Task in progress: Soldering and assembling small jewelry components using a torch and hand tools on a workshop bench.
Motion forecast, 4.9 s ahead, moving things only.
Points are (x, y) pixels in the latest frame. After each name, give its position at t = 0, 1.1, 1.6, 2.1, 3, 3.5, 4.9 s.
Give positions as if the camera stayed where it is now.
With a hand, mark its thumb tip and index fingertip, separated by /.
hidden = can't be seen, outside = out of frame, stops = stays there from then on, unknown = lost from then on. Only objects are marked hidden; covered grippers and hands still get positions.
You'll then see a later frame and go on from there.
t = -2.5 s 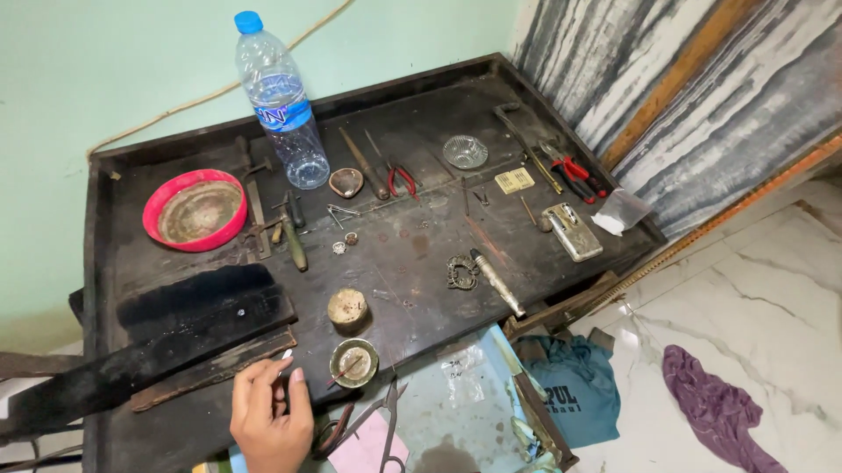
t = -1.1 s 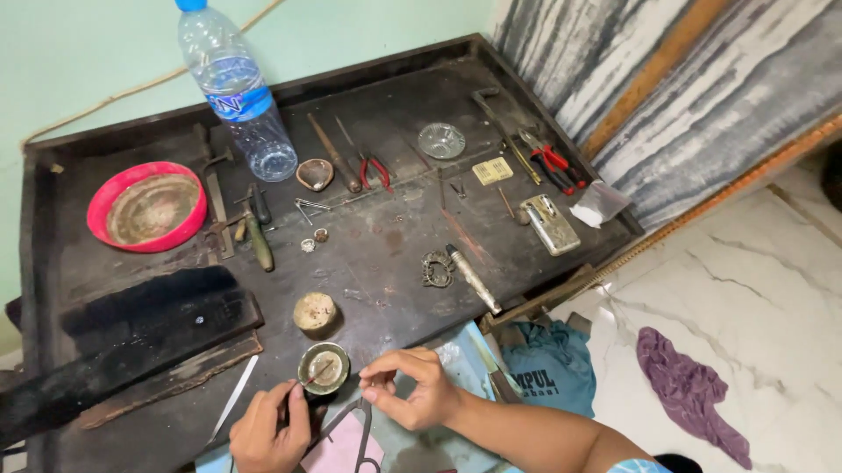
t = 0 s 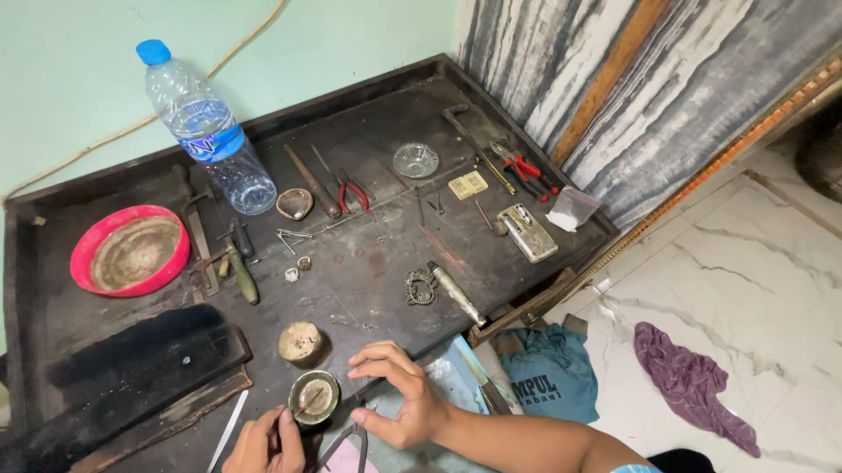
long thin wire: (355, 392) hidden hidden hidden hidden hidden (338, 378)
left hand: (286, 412)/(285, 410) (283, 405)/(282, 404) (284, 404)/(283, 402) (285, 407)/(283, 404) (287, 406)/(291, 405) (283, 405)/(285, 406) (321, 414)/(288, 378)

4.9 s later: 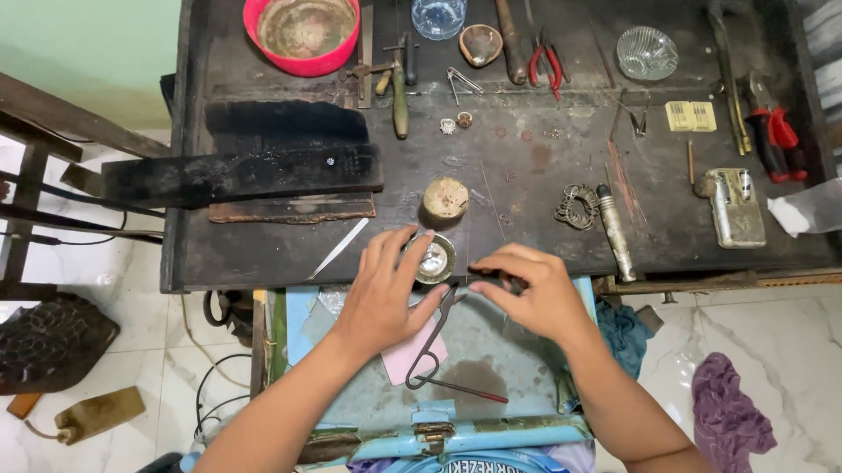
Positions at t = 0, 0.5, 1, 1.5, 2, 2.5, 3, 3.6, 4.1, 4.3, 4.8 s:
small dark-handled pliers: hidden hidden hidden hidden (450, 275) (442, 299) (319, 201) (332, 191) (337, 191) (335, 190) (338, 200)
long thin wire: (468, 259) (465, 259) (501, 300) (520, 278) (628, 287) (552, 286) (559, 275) (551, 264) stops
left hand: (441, 284)/(428, 235) (432, 288)/(414, 235) (394, 307)/(396, 303) (393, 326)/(396, 325) (451, 297)/(450, 296) (453, 308)/(445, 290) (320, 204)/(336, 198) (326, 188)/(349, 193) (329, 191)/(354, 196) (329, 192)/(352, 196) (333, 201)/(354, 205)
right hand: (475, 278)/(475, 266) (465, 282)/(461, 277) (503, 273)/(510, 272) (526, 249)/(523, 229) (545, 235)/(543, 214) (493, 269)/(495, 258) (496, 254)/(499, 244) (499, 250)/(503, 239) (499, 248)/(503, 238) stops

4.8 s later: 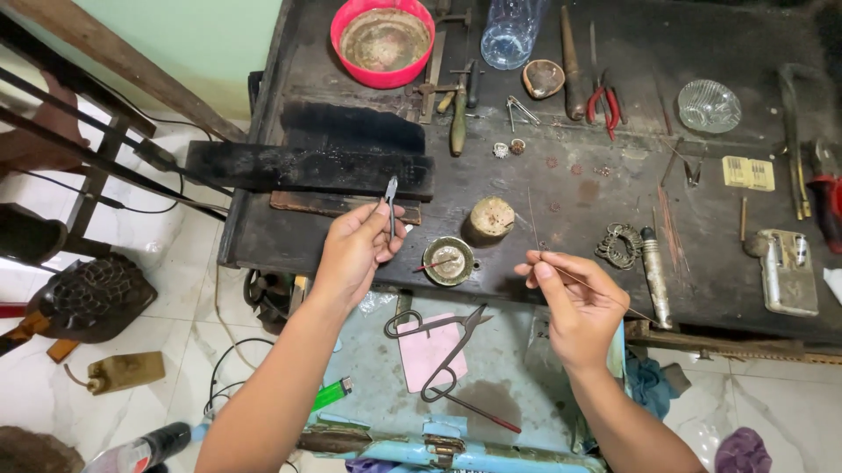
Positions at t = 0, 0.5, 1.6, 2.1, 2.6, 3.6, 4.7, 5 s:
small dark-handled pliers: (389, 204) (392, 236) (392, 236) (389, 238) (497, 306) (503, 312) (491, 338) (488, 356)
long thin wire: (591, 289) (583, 289) (590, 292) (592, 298) (578, 320) (573, 333) (559, 365) (568, 379)
left hand: (386, 205)/(403, 211) (387, 233)/(402, 239) (388, 236)/(401, 241) (385, 244)/(398, 248) (497, 321)/(505, 295) (507, 319)/(514, 295) (499, 341)/(499, 327) (501, 349)/(496, 351)
right hand: (540, 266)/(544, 257) (528, 268)/(532, 259) (525, 268)/(530, 258) (525, 272)/(533, 260) (531, 298)/(536, 293) (525, 308)/(528, 301) (508, 340)/(511, 337) (509, 361)/(514, 354)

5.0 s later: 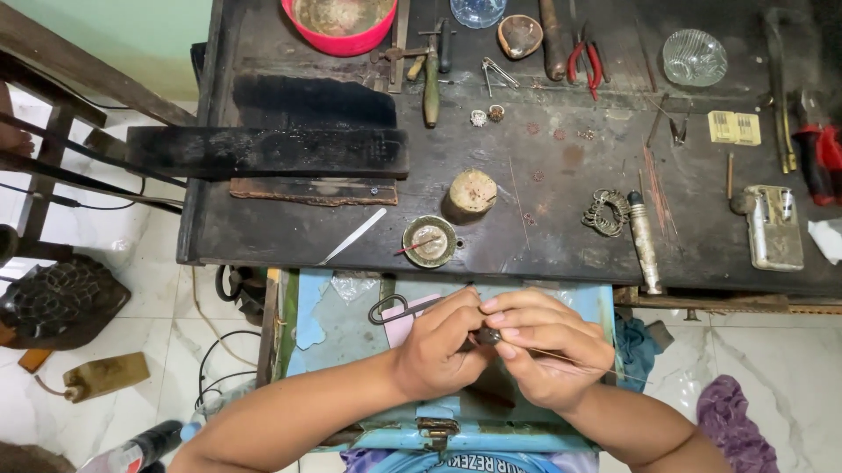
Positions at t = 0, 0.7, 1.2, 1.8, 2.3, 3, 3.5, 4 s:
small dark-handled pliers: (478, 338) (475, 359) (457, 343) (457, 343) (456, 334) (461, 321) stops
long thin wire: (563, 357) (541, 354) (551, 349) (549, 349) (541, 339) (546, 322) stops
left hand: (492, 329)/(486, 332) (497, 363)/(494, 355) (491, 349)/(469, 347) (495, 357)/(465, 348) (497, 349)/(476, 342) (486, 329)/(486, 334) (478, 333)/(487, 331) (479, 337)/(493, 331)
right hand: (501, 342)/(505, 334) (496, 369)/(492, 328) (485, 364)/(494, 355) (477, 363)/(488, 357) (486, 349)/(494, 343) (494, 323)/(501, 318) (485, 326)/(494, 318) (485, 329)/(493, 326)

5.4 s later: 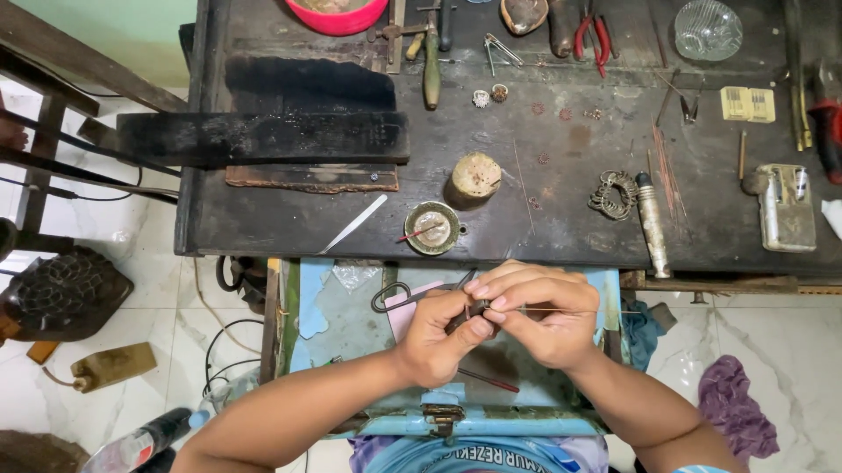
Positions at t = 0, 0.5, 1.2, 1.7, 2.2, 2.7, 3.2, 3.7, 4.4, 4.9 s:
small dark-handled pliers: (470, 311) (466, 308) (468, 305) (469, 300) (466, 300) (467, 302) (482, 303) (484, 300) (477, 298) (476, 292)
long thin wire: (553, 310) (544, 302) (549, 298) (550, 294) (547, 297) (548, 297) (559, 292) (558, 289) (550, 287) (550, 282)
left hand: (485, 324)/(484, 336) (482, 313)/(485, 331) (484, 311)/(488, 329) (484, 309)/(493, 325) (483, 305)/(487, 328) (480, 309)/(488, 329) (495, 310)/(513, 327) (490, 311)/(514, 322) (481, 306)/(500, 319) (484, 301)/(507, 310)
right hand: (488, 312)/(495, 307) (487, 307)/(496, 305) (487, 301)/(496, 301) (488, 295)/(497, 297) (484, 299)/(494, 299) (489, 297)/(498, 295) (508, 285)/(514, 287) (507, 285)/(512, 285) stops

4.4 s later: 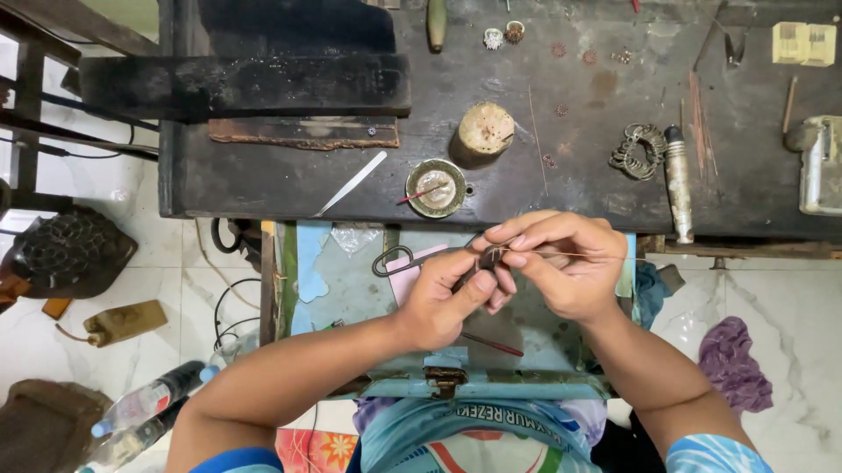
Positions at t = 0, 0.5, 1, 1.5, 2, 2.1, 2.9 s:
small dark-handled pliers: (484, 264) (483, 259) (480, 259) (504, 268) (499, 278) (498, 280) (487, 300)
long thin wire: (566, 255) (567, 251) (567, 251) (542, 247) (532, 237) hidden hidden
left hand: (488, 274)/(509, 287) (491, 269)/(517, 279) (488, 269)/(502, 289) (511, 277)/(527, 287) (533, 315)/(547, 309) (522, 308)/(536, 300) (457, 214)/(470, 201)
right hand: (509, 253)/(517, 249) (512, 250)/(520, 249) (504, 251)/(511, 245) (550, 219)/(563, 219) (529, 212)/(530, 206) (503, 226)/(493, 222) (539, 178)/(537, 160)

